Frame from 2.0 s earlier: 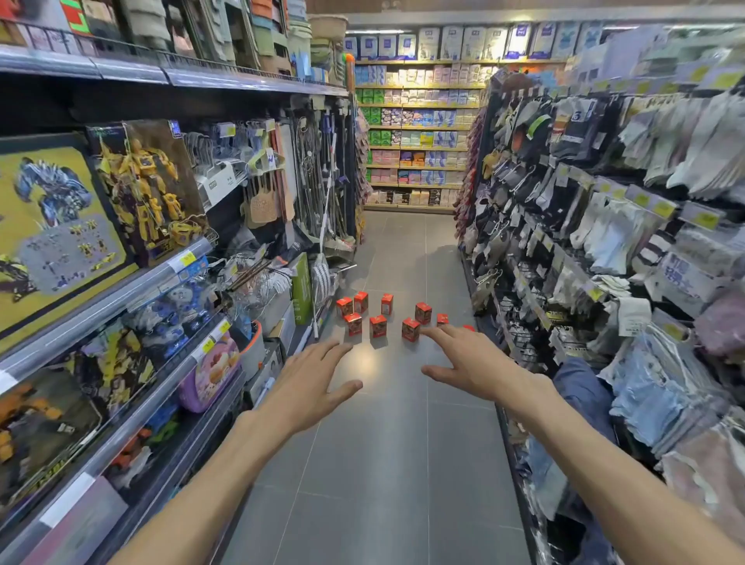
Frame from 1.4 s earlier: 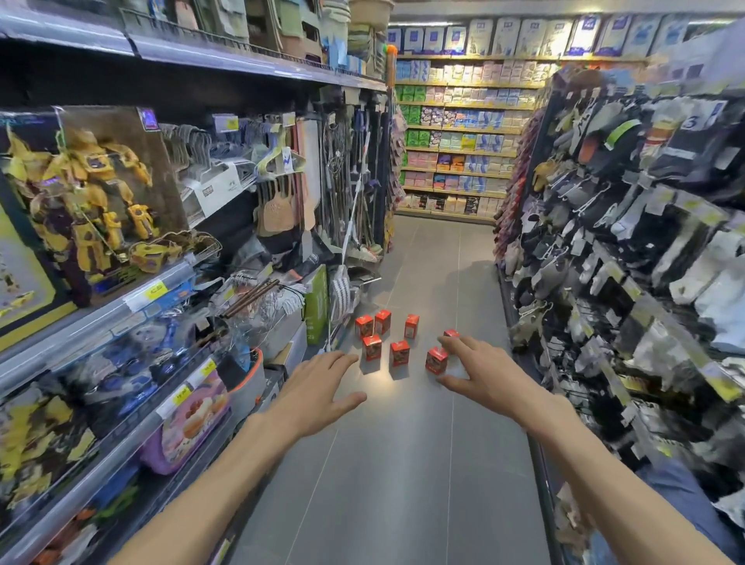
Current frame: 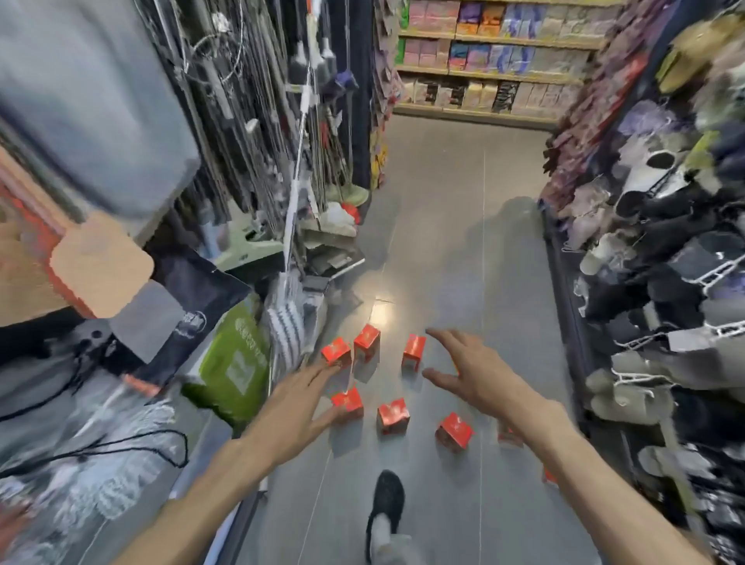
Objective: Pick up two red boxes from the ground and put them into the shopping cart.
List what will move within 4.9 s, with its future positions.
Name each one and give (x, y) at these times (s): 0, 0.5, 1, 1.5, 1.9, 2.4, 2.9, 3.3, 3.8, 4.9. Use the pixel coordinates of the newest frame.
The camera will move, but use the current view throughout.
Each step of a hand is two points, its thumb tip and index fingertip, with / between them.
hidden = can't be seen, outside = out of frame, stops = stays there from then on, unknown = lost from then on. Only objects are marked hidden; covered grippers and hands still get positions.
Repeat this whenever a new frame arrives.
red box: (348, 404) (348, 404) (348, 404) (350, 404) (342, 413) (336, 376) (269, 282) (176, 334) outside hidden
red box: (393, 416) (393, 416) (393, 416) (393, 416) (389, 420) (381, 363) (323, 239) (195, 245) outside hidden
left hand: (348, 403)/(340, 363) (346, 366)/(338, 342) (353, 415)/(346, 383) (346, 415)/(346, 387) (342, 425)/(337, 398) (335, 386)/(330, 361) (274, 285)/(249, 264) (199, 311)/(124, 324) outside unknown
right hand: (425, 369)/(427, 325) (395, 343)/(395, 321) (387, 395)/(389, 375) (390, 400)/(390, 376) (395, 419)/(384, 399) (385, 365)/(382, 347) (325, 245)/(316, 212) (194, 248)/(157, 216) outside unknown

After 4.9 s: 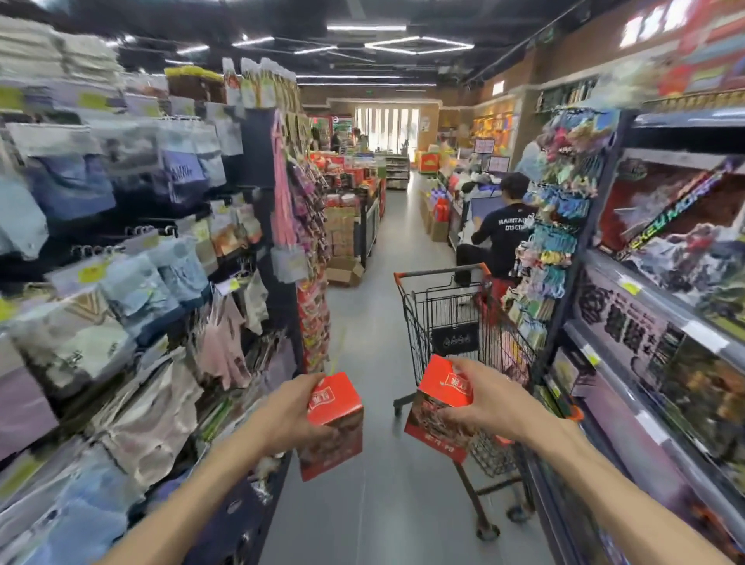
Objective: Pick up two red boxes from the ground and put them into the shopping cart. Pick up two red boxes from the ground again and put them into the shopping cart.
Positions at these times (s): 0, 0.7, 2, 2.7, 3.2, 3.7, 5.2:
red box: (332, 422) (392, 286) (495, 349) (493, 365) (493, 365) (494, 363) hidden
red box: (442, 405) (457, 289) (511, 358) (505, 374) (500, 371) (499, 370) hidden
left hand: (338, 432)/(330, 380) (395, 288)/(397, 269) (486, 350)/(500, 343) (483, 368)/(499, 358) (482, 367)/(501, 359) (483, 365)/(502, 357) (584, 354)/(644, 351)
right hand: (438, 413)/(450, 353) (448, 287)/(465, 276) (500, 363)/(523, 360) (496, 380)/(517, 374) (492, 379)/(509, 370) (493, 379)/(510, 368) (570, 370)/(644, 402)

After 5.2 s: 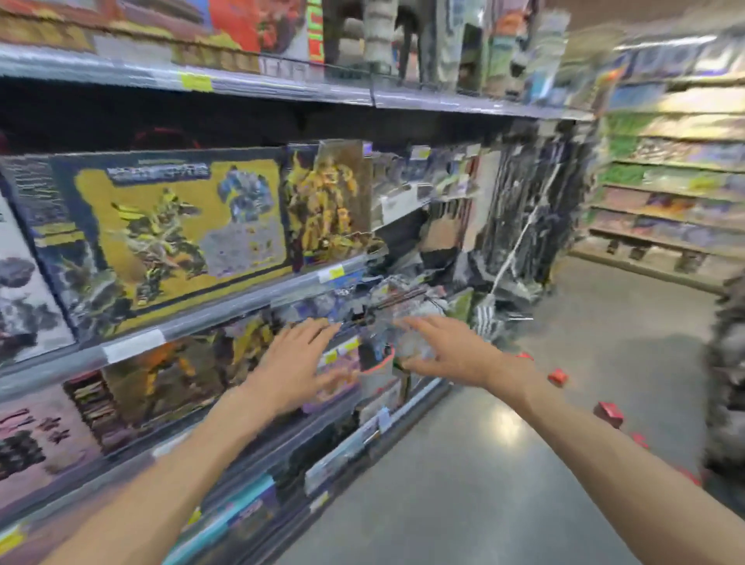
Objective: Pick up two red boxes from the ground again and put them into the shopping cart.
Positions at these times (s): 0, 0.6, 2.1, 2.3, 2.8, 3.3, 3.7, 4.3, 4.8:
red box: hidden (497, 362) (497, 362) (497, 362) (497, 362) (500, 362) (500, 357) (500, 364) (517, 297)
red box: (525, 358) (525, 358) (525, 358) (525, 358) (525, 358) (525, 358) (525, 358) (520, 354) (541, 279)
left hand: (348, 367)/(339, 320) (546, 297)/(541, 269) (535, 262)/(529, 254) (527, 275)/(523, 269) (514, 331)/(510, 323) (500, 361)/(497, 349) (501, 353)/(499, 345) (502, 359)/(498, 351) (521, 291)/(517, 285)
right hand: (401, 362)/(405, 318) (601, 304)/(608, 276) (564, 255)/(564, 248) (552, 263)/(552, 258) (533, 313)/(530, 307) (526, 347)/(524, 341) (528, 355)/(521, 342) (528, 354)/(521, 348) (546, 281)/(541, 273)

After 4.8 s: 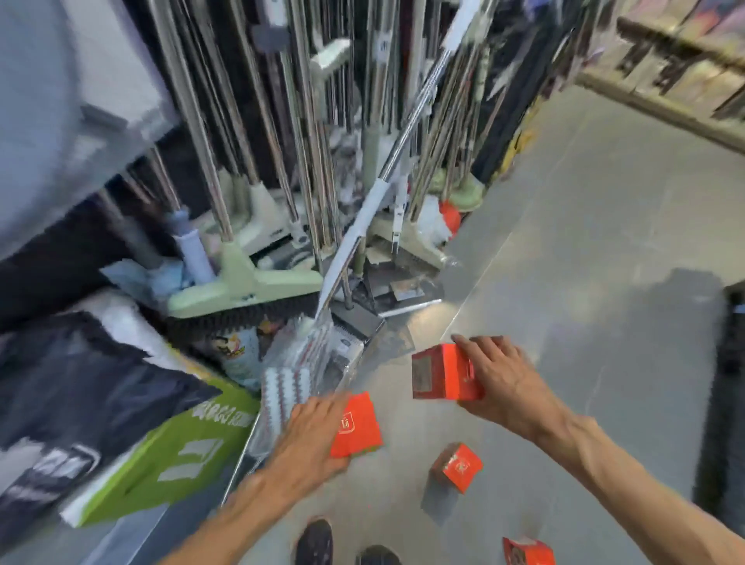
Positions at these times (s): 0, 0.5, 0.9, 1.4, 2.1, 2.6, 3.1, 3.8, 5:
red box: (355, 425) outside hidden hidden hidden hidden hidden hidden hidden
red box: (446, 372) (337, 421) hidden hidden hidden hidden hidden hidden hidden
left hand: (350, 458)/(355, 396) outside/(44, 514) unknown
right hand: (460, 401)/(455, 337) outside/(301, 292) unknown

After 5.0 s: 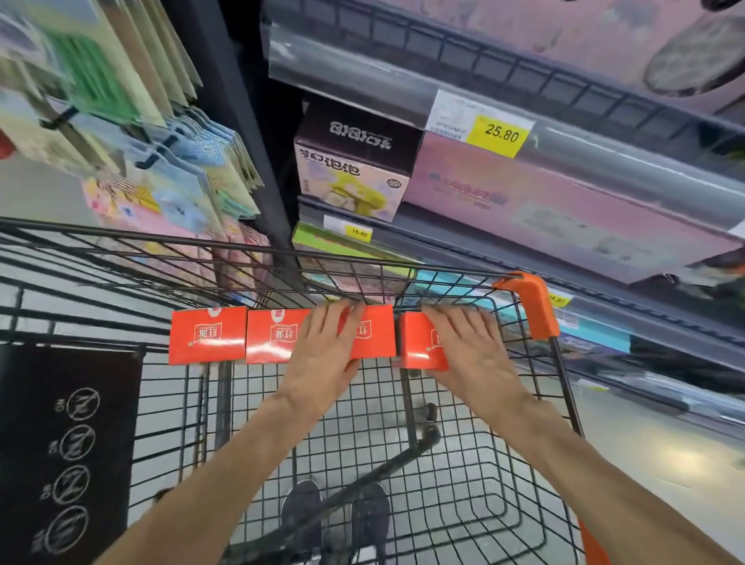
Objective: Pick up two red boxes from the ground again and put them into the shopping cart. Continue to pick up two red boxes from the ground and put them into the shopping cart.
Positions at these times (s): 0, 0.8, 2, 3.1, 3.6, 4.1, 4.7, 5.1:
red box: (423, 340) (429, 322) hidden hidden hidden hidden hidden hidden

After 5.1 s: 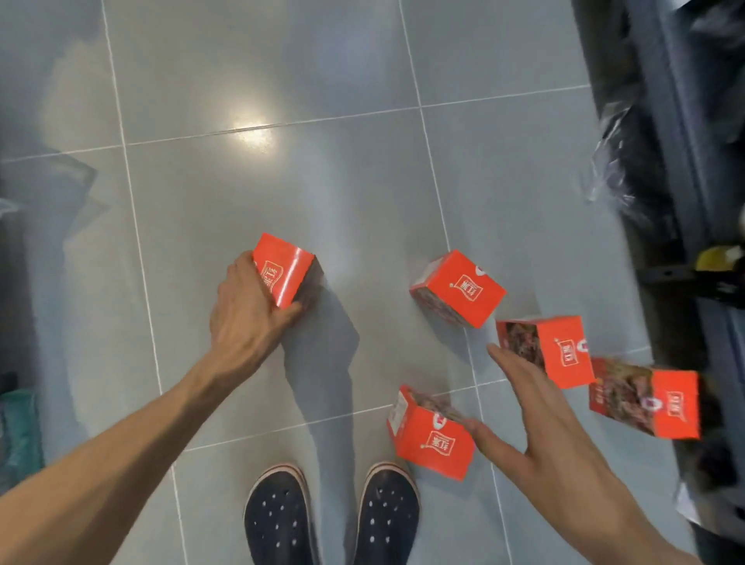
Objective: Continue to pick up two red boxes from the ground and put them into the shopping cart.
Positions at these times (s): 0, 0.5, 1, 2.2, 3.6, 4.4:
red box: (285, 270) (282, 344) (245, 326) hidden hidden hidden
red box: (459, 289) (440, 283) (468, 262) hidden hidden hidden
left hand: (309, 299)/(263, 265) (288, 391)/(264, 319) (240, 393)/(207, 290) unknown
right hand: (467, 426)/(487, 345) (424, 307)/(465, 251) (463, 299)/(495, 231) unknown

